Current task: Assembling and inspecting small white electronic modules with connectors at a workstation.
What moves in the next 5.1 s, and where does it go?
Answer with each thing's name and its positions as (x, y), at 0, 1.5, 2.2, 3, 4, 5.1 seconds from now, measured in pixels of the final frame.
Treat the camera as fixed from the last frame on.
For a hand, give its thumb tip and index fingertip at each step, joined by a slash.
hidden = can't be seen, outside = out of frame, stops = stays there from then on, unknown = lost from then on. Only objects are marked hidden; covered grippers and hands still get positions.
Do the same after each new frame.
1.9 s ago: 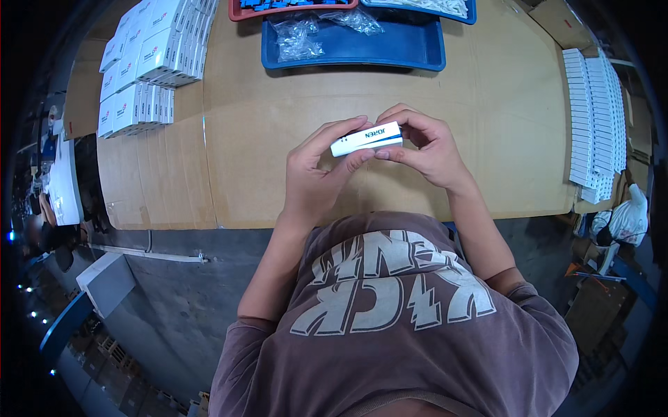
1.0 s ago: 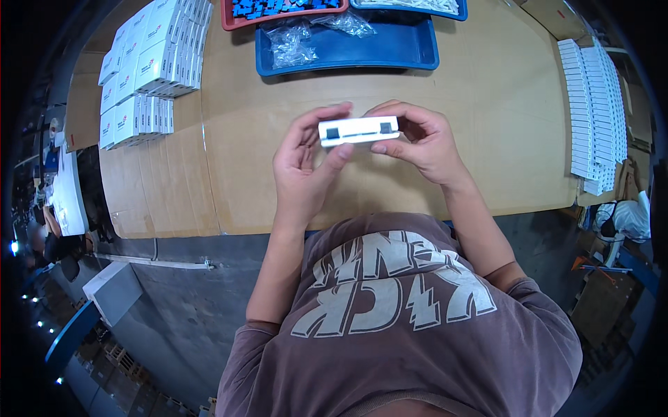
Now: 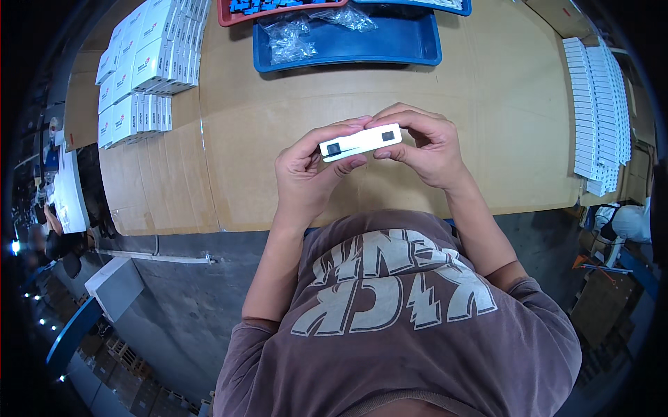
white plastic module box: (360, 143) (359, 145) (359, 137) (360, 133) (342, 105) (464, 81)
left hand: (364, 161)/(356, 126) (361, 158)/(354, 135) (346, 148)/(344, 130) (352, 143)/(345, 125) (345, 125)/(327, 109) (393, 141)/(384, 108)
right hand: (377, 159)/(372, 128) (380, 156)/(378, 129) (380, 141)/(376, 117) (373, 138)/(370, 116) (379, 123)/(389, 87) (472, 92)/(472, 61)

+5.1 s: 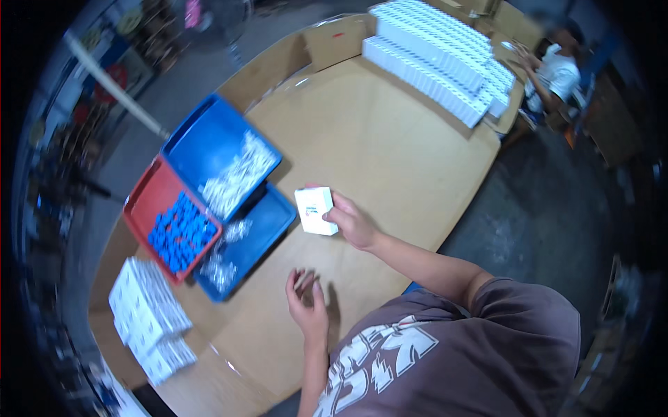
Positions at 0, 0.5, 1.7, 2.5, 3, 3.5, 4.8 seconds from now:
white plastic module box: (315, 211) (450, 140) (495, 78) hidden hidden hidden hidden
left hand: (318, 284)/(296, 270) (322, 291)/(320, 282) (322, 294)/(325, 295) (331, 287)/(326, 287) (325, 281)/(321, 281) (266, 347)/(265, 344) (224, 395)/(218, 398)
right hand: (323, 214)/(310, 188) (461, 138)/(456, 137) (496, 64)/(490, 72) (451, 136)/(454, 122) (365, 254)/(354, 247) (359, 269)/(348, 265) (121, 282)/(120, 272)

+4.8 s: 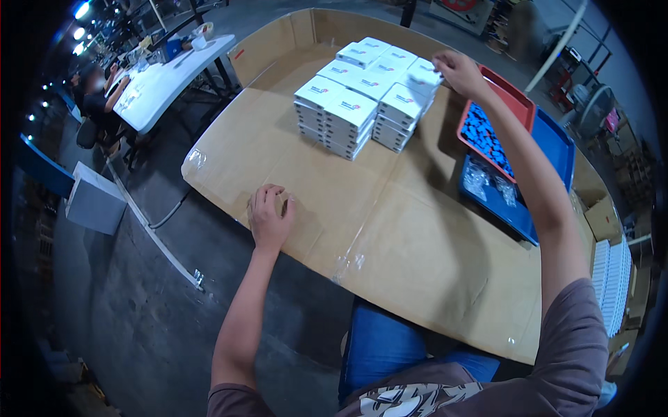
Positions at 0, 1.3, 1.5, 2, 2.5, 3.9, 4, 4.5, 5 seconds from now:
white plastic module box: (424, 73) (417, 15) (502, 58) (545, 316) (505, 353) (493, 316) (493, 314) (498, 307) (485, 315)
left hand: (289, 201)/(280, 192) (285, 204)/(279, 198) (283, 199)/(279, 193) (336, 232)/(339, 225) (509, 340)/(513, 344) (497, 309)/(499, 311) (497, 306)/(499, 308) (503, 323)/(493, 284) (493, 314)/(487, 285)
right hand: (434, 63)/(435, 61) (435, 26)/(434, 8) (522, 79)/(525, 56) (557, 323)/(568, 298) (504, 369)/(532, 336) (495, 344)/(509, 303) (498, 343)/(508, 301) (515, 322)/(513, 298) (509, 316)/(504, 296)

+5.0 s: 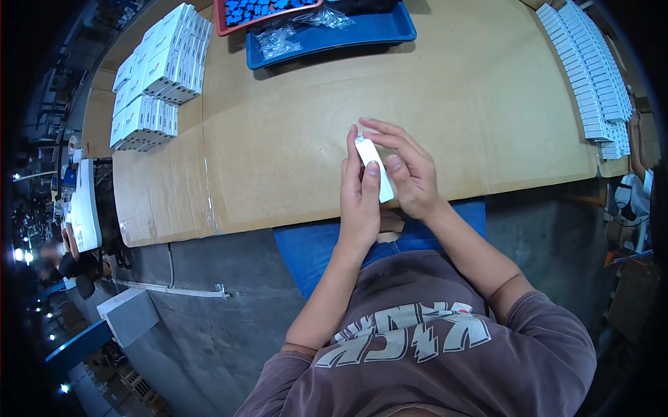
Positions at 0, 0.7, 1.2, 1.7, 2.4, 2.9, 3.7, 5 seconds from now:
white plastic module box: (375, 168) (388, 162) (385, 163) (385, 162) (363, 155) (355, 162) (355, 176) (354, 184)
left hand: (371, 163)/(352, 130) (373, 150)/(398, 152) (373, 154)/(397, 154) (374, 155)/(398, 157) (368, 157)/(334, 124) (363, 167)/(333, 132) (367, 219)/(337, 137) (346, 211)/(342, 145)
right hand: (391, 154)/(372, 131) (392, 199)/(384, 132) (393, 199)/(383, 138) (405, 196)/(384, 137) (378, 182)/(368, 147) (376, 180)/(362, 153) (359, 193)/(358, 157) (365, 191)/(350, 161)

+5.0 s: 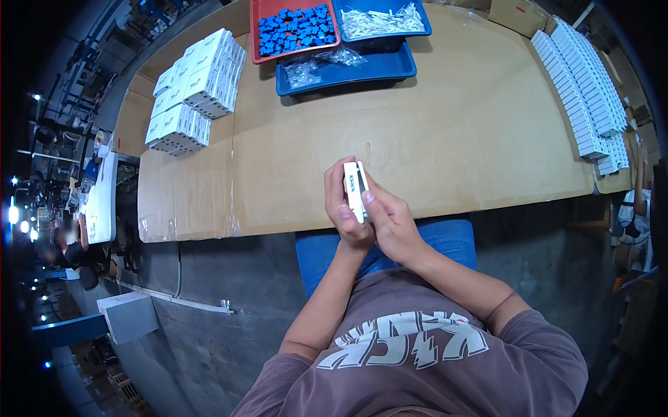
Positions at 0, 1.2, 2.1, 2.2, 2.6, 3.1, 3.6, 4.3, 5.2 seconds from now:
white plastic module box: (357, 190) (383, 186) (365, 167) (365, 168) (368, 170) (367, 175) (355, 193) (390, 209) (403, 224)
left hand: (349, 207)/(349, 159) (361, 168)/(388, 165) (360, 165)/(367, 155) (365, 166)/(370, 156) (367, 166)/(376, 162) (365, 172)/(379, 171) (349, 192)/(359, 174) (399, 247)/(369, 168) (393, 262)/(380, 173)
right hand: (366, 195)/(355, 173) (380, 214)/(377, 162) (383, 188)/(376, 164) (384, 187)/(377, 164) (385, 187)/(378, 166) (387, 191)/(381, 169) (383, 213)/(372, 188) (416, 222)/(399, 199) (408, 246)/(415, 196)

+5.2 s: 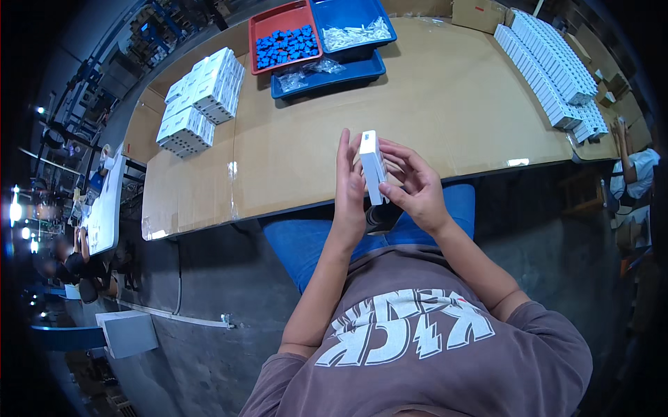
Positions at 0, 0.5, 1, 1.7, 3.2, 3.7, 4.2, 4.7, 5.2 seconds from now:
white plastic module box: (373, 166) (371, 170) (371, 169) (370, 180) (352, 186) (356, 186) (352, 187) (363, 175) (361, 168)
left hand: (362, 180)/(351, 131) (356, 178)/(361, 138) (354, 179)/(360, 138) (352, 192)/(360, 148) (348, 214)/(329, 152) (361, 221)/(339, 152) (357, 222)/(334, 157) (364, 204)/(347, 148) (362, 190)/(342, 147)
right hand: (381, 187)/(382, 147) (378, 203)/(380, 152) (373, 203)/(378, 152) (373, 211)/(377, 165) (371, 196)/(369, 163) (368, 203)/(359, 174) (366, 204)/(351, 178) (376, 193)/(362, 169) (376, 169)/(363, 157)

